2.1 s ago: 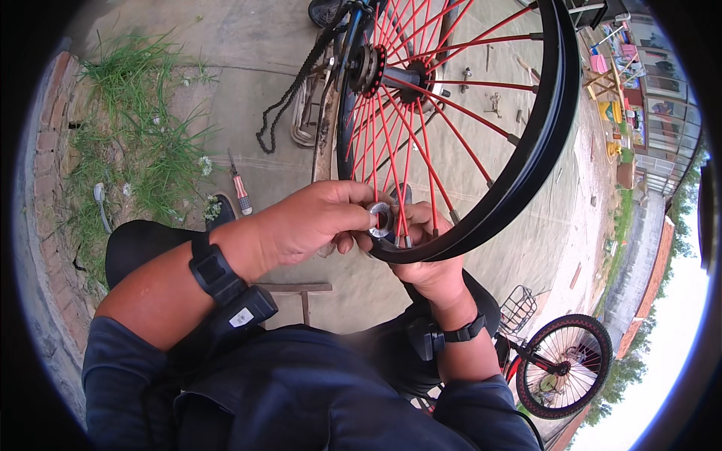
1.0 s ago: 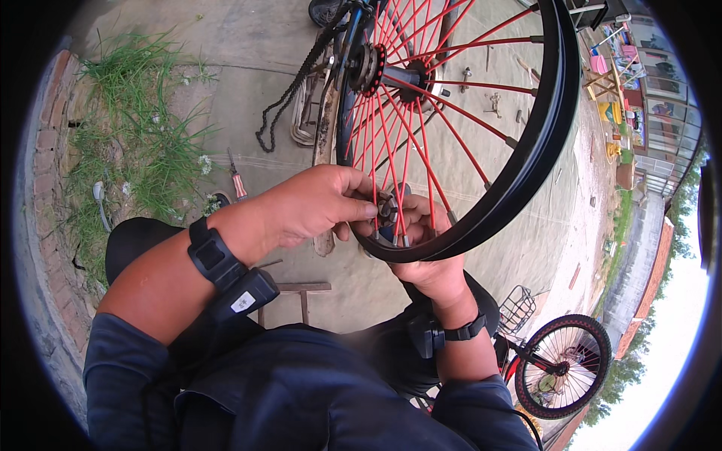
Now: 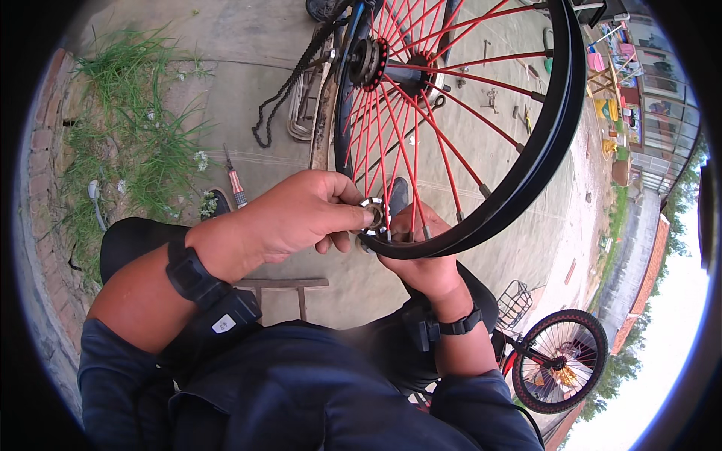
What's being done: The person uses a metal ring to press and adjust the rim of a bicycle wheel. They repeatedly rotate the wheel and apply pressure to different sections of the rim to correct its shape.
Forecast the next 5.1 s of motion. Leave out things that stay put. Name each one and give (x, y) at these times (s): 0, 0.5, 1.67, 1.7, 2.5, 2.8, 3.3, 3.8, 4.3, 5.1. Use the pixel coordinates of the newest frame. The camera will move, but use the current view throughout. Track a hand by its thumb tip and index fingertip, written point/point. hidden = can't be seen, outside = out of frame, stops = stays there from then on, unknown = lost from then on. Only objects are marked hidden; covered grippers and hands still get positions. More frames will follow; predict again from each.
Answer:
left hand: (371, 216)/(364, 218) (377, 215)/(370, 216) (374, 213)/(368, 216) (374, 213)/(368, 215) (369, 212)/(371, 214) (369, 211)/(371, 213) (375, 208)/(370, 207) (378, 223)/(376, 216) (397, 212)/(373, 213) (384, 214)/(384, 222)
right hand: (376, 242)/(397, 234) (370, 239)/(399, 214) (369, 239)/(379, 207) (369, 238)/(379, 207) (370, 238)/(379, 211) (374, 236)/(377, 209) (371, 236)/(380, 199) (375, 237)/(386, 194) (376, 237)/(381, 202) (372, 235)/(383, 190)

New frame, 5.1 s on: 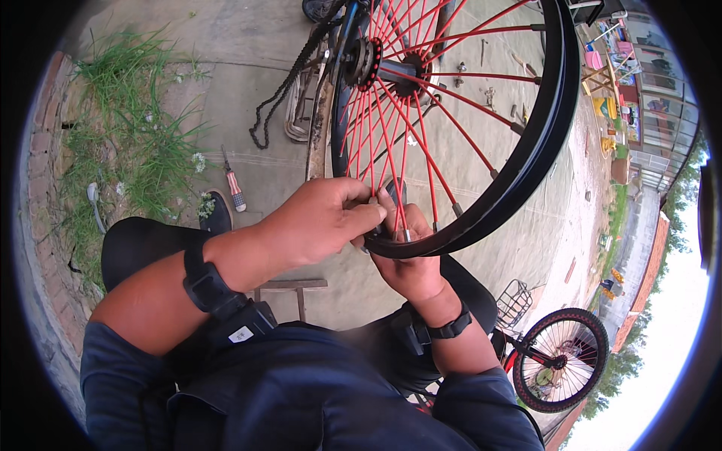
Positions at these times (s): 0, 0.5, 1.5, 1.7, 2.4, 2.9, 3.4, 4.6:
left hand: (381, 214)/(381, 223) (379, 216)/(384, 201) (360, 212)/(358, 210) (360, 210)/(362, 209) (386, 213)/(378, 218) (375, 212)/(383, 213) (367, 212)/(384, 206) (368, 212)/(381, 198)
right hand: (370, 236)/(380, 190) (370, 231)/(383, 192) (367, 236)/(388, 197) (374, 236)/(380, 198) (369, 239)/(378, 202) (363, 242)/(388, 202) (365, 240)/(383, 198) (357, 226)/(378, 185)

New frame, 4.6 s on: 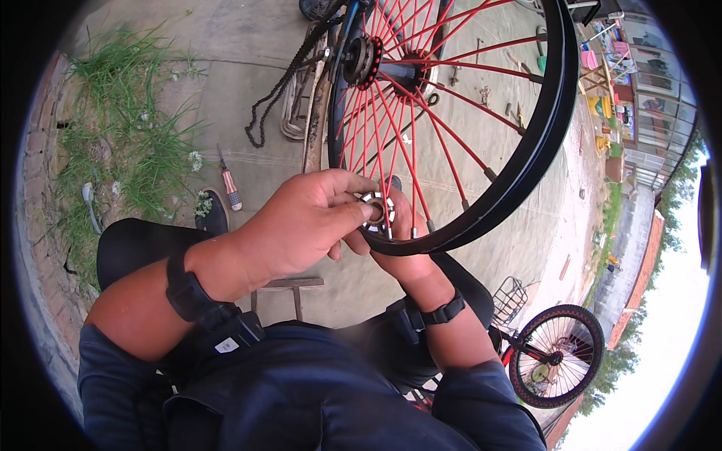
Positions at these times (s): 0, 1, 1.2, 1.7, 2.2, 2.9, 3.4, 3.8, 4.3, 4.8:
metal ring spoke wrench: (377, 212) (385, 215) (386, 215) (379, 214) (377, 213) (376, 215) (378, 213) (373, 211) (369, 210) (362, 206)
left hand: (366, 209)/(379, 195) (375, 212)/(385, 205) (373, 211)/(387, 204) (370, 208)/(386, 202) (366, 206)/(379, 201) (365, 207)/(369, 206) (371, 206)/(382, 213) (362, 203)/(373, 204) (362, 202)/(376, 200) (355, 198)/(366, 200)
right hand: (354, 224)/(375, 183) (357, 213)/(363, 194) (358, 211)/(356, 197) (379, 259)/(398, 204) (378, 249)/(388, 207) (380, 251)/(382, 224) (380, 239)/(376, 212) (375, 238)/(395, 220) stops

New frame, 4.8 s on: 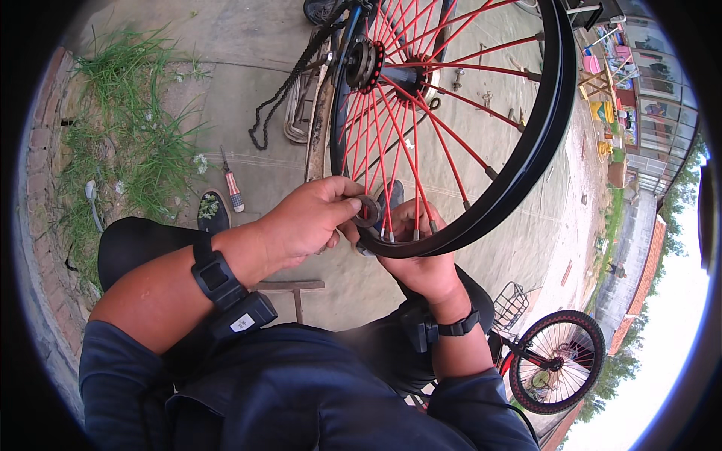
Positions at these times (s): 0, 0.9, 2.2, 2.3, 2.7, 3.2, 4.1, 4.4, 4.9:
metal ring spoke wrench: (364, 211) (359, 207) (357, 189) (355, 185) (369, 214) (376, 219) (376, 219) (378, 220) (381, 222)
left hand: (358, 203)/(368, 204) (352, 200)/(360, 199) (348, 184)/(355, 179) (345, 179)/(352, 177) (358, 206)/(368, 205) (366, 213)/(366, 212) (365, 214)/(364, 212) (367, 213)/(373, 213) (370, 211)/(379, 210)
right hand: (373, 243)/(396, 220) (376, 244)/(397, 238) (378, 248)/(391, 231) (377, 248)/(390, 231) (374, 246)/(395, 220) (373, 247)/(396, 215) (371, 250)/(386, 202) stops

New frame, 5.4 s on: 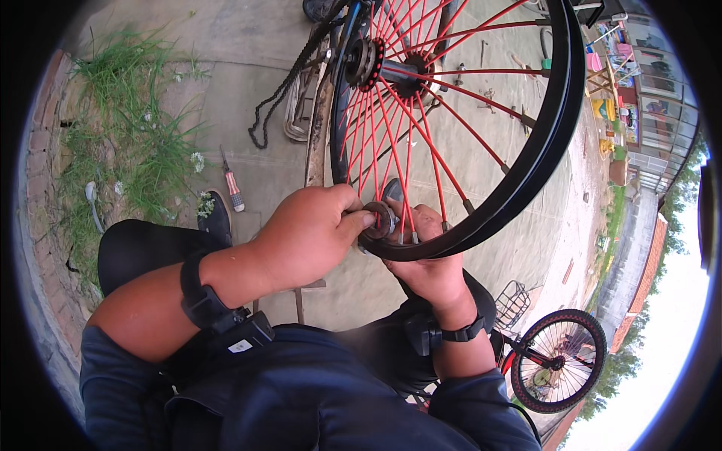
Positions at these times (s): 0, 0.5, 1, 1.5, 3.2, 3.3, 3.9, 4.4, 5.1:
metal ring spoke wrench: (378, 220) (378, 223) (377, 219) (376, 221) (377, 223) (375, 222) (374, 222) (384, 208) (291, 207)
left hand: (361, 219)/(351, 225) (365, 219)/(365, 226) (390, 226)/(381, 226) (379, 225)/(366, 233) (373, 214)/(378, 215) (374, 214)/(380, 215) (375, 216)/(389, 218) (376, 198)/(381, 197) (258, 179)/(249, 176)
right hand: (376, 245)/(386, 201) (382, 253)/(383, 202) (378, 251)/(383, 203) (379, 248)/(386, 205) (379, 251)/(381, 206) (379, 251)/(380, 207) (377, 243)/(377, 216) (381, 248)/(390, 217) (387, 261)/(400, 245)

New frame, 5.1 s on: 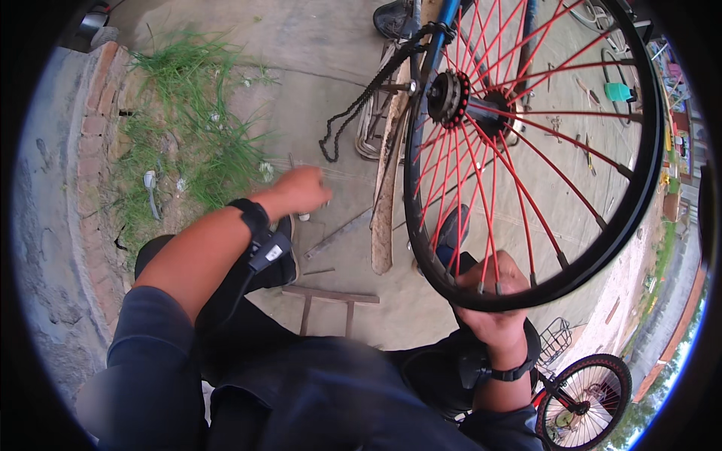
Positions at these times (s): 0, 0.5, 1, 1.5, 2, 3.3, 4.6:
metal ring spoke wrench: (362, 226) (327, 221) hidden hidden hidden hidden (359, 281)
black bicycle wheel with red spokes: (510, 131) (512, 131) (520, 142) (529, 153) (528, 161) (514, 127) (510, 127)
long flat metal strip: (340, 233) (340, 233) (340, 233) (365, 208) hidden (333, 211) outside
left hand: (327, 193)/(318, 188) (319, 219)/(319, 211) (354, 239)/(355, 236) (359, 232)/(357, 233) (358, 227)/(356, 231) (334, 172)/(333, 175) outside
right hand: (449, 296)/(463, 282) (472, 319)/(474, 308) (493, 328)/(482, 318) (491, 321)/(481, 310) (494, 314)/(487, 305) (462, 286)/(465, 280) (453, 280)/(455, 268)

